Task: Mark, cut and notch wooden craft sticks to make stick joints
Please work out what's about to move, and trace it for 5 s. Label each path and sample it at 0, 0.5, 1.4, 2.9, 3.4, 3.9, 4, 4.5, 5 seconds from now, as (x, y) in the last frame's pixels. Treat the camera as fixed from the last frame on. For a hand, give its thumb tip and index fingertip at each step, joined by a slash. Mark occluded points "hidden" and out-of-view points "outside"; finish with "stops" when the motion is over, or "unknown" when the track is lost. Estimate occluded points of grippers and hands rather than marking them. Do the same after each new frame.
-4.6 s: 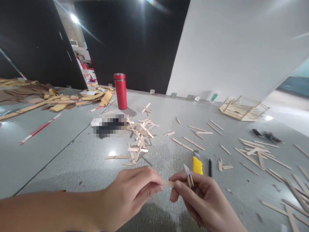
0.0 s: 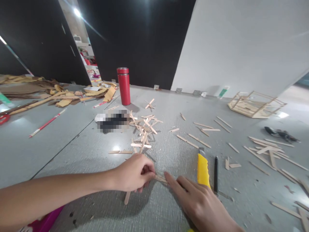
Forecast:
left hand: (159, 177)/(152, 183) (157, 176)/(151, 182) (157, 176)/(151, 182) (168, 180)/(152, 182) (163, 177)/(151, 182) (160, 176)/(152, 184) (160, 176)/(152, 183) (161, 176)/(152, 182) (168, 182)/(153, 186)
right hand: (186, 193)/(165, 175) (182, 193)/(162, 177) (185, 196)/(163, 178) (177, 188)/(163, 176) (185, 196)/(166, 176) (184, 197)/(166, 177) (184, 198)/(166, 178) (185, 198)/(165, 176) (180, 197)/(165, 176)

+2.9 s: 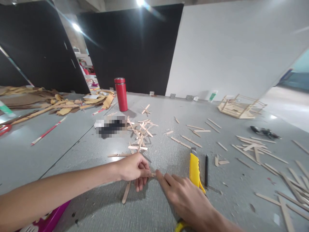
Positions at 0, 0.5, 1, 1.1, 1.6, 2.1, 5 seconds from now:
slotted wooden craft stick: (153, 175) (155, 176) (156, 177) (156, 177) (155, 177) (155, 178) (160, 157)
left hand: (162, 176)/(148, 180) (158, 175)/(148, 180) (155, 174)/(148, 182) (155, 174)/(148, 181) (156, 174)/(148, 180) (161, 178)/(149, 183) (157, 162)/(156, 168)
right hand: (171, 185)/(159, 175) (178, 191)/(161, 174) (177, 192)/(161, 175) (178, 192)/(160, 175) (178, 194)/(160, 174) (174, 192)/(160, 174) unknown

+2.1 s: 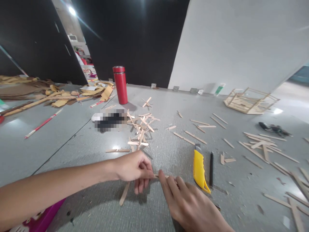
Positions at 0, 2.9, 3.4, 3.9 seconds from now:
slotted wooden craft stick: (156, 176) (163, 156) (166, 163) (156, 153)
left hand: (164, 178)/(150, 181) (161, 162)/(158, 168) (164, 170)/(163, 181) (155, 159)/(152, 169)

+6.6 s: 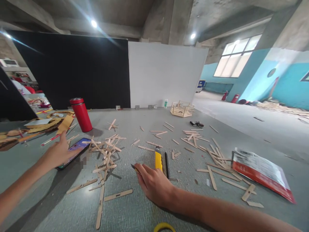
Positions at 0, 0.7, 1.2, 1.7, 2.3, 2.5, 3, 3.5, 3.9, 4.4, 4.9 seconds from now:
slotted wooden craft stick: (118, 195) (118, 195) (118, 195) (118, 195) (118, 195) (118, 195) (118, 195) (118, 195) (118, 195) (118, 195) (116, 187)
plain wooden craft stick: (162, 133) (162, 133) (162, 133) (162, 133) (162, 133) (162, 133) (162, 133) (162, 133) (161, 134) (150, 139) (122, 193)
slim brass-handled craft knife: (134, 167) (128, 171) (127, 171) (126, 171) (127, 171) (127, 171) (127, 169) stops
crossed craft stick assembly: (106, 168) (107, 166) (112, 168) (113, 170) (115, 173) (116, 165) (114, 158) (116, 160) (108, 160) stops
left hand: (81, 143)/(67, 132) (104, 164)/(110, 163) (108, 163)/(112, 162) unknown
right hand: (138, 176)/(133, 169) (137, 181)/(131, 170) (137, 181)/(130, 170) (136, 181)/(129, 171) (138, 182)/(130, 171) (139, 182)/(130, 171) (142, 181)/(131, 170) (158, 136)/(158, 133) (162, 136)/(162, 132) (153, 143)/(155, 145) (131, 191)/(131, 200)

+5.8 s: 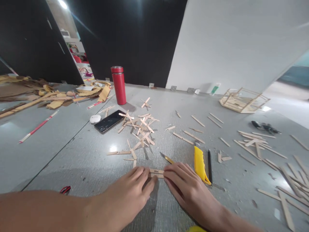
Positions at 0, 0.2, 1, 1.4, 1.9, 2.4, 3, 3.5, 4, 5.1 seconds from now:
slotted wooden craft stick: (156, 171) (157, 171) (158, 172) (159, 172) (158, 171) (158, 171) (156, 172) (165, 171) (187, 189) (163, 178)
plain wooden craft stick: (156, 175) (158, 176) (159, 175) (161, 176) (159, 175) (159, 176) (157, 176) (163, 175) (187, 192) (165, 184)
black pen: (210, 166) (210, 166) (210, 166) (210, 166) (213, 144) (228, 165) (188, 193) (195, 197) (212, 202) (189, 205)
left hand: (149, 195)/(152, 181) (147, 197)/(149, 183) (150, 197)/(149, 183) (146, 199)/(153, 181) (152, 208)/(157, 187) (151, 209)/(157, 190) (152, 206)/(157, 190) (157, 218)/(158, 202) (156, 215)/(164, 201) (157, 212)/(162, 198)
right hand: (167, 179)/(163, 181) (167, 179)/(163, 181) (168, 180)/(163, 180) (214, 159)/(205, 157) (216, 145)/(207, 143) (193, 146)/(186, 149) (166, 175)/(164, 182) (173, 174)/(177, 189) (204, 192)/(203, 200) (173, 182)/(171, 192)

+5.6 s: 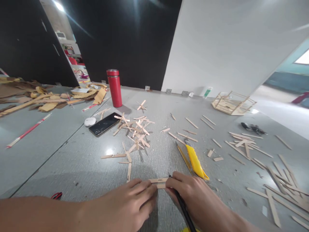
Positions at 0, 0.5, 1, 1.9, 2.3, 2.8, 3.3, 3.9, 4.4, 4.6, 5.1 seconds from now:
slotted wooden craft stick: (159, 180) (160, 180) (162, 178) (159, 180) (158, 180) (156, 182) (161, 186) (160, 186) (161, 188) (161, 188) (158, 187)
plain wooden craft stick: (161, 186) (161, 185) (163, 183) (168, 180) (160, 189) (160, 192) (160, 191) (161, 190) (161, 192) (161, 192) (158, 191)
black pen: (183, 208) (184, 206) (190, 207) (194, 213) (188, 216) (188, 209) (192, 211) (189, 209) (190, 209) (200, 203) (199, 198)
left hand: (152, 215)/(157, 198) (150, 211)/(155, 192) (139, 192)/(154, 181) outside (146, 177)/(146, 186) (148, 198)/(149, 201) (146, 220)/(151, 201) (148, 222)/(153, 202) (147, 228)/(155, 194) (147, 219)/(156, 193) (143, 210)/(156, 191)
right hand: (170, 187)/(169, 199) (168, 184)/(169, 197) (182, 185)/(175, 194) (188, 187)/(181, 194) (184, 194)/(175, 204) (172, 190)/(168, 192) (175, 193)/(171, 197) (174, 193)/(168, 193) (173, 193)/(166, 193) (182, 187)/(175, 178) (158, 185)/(169, 199)

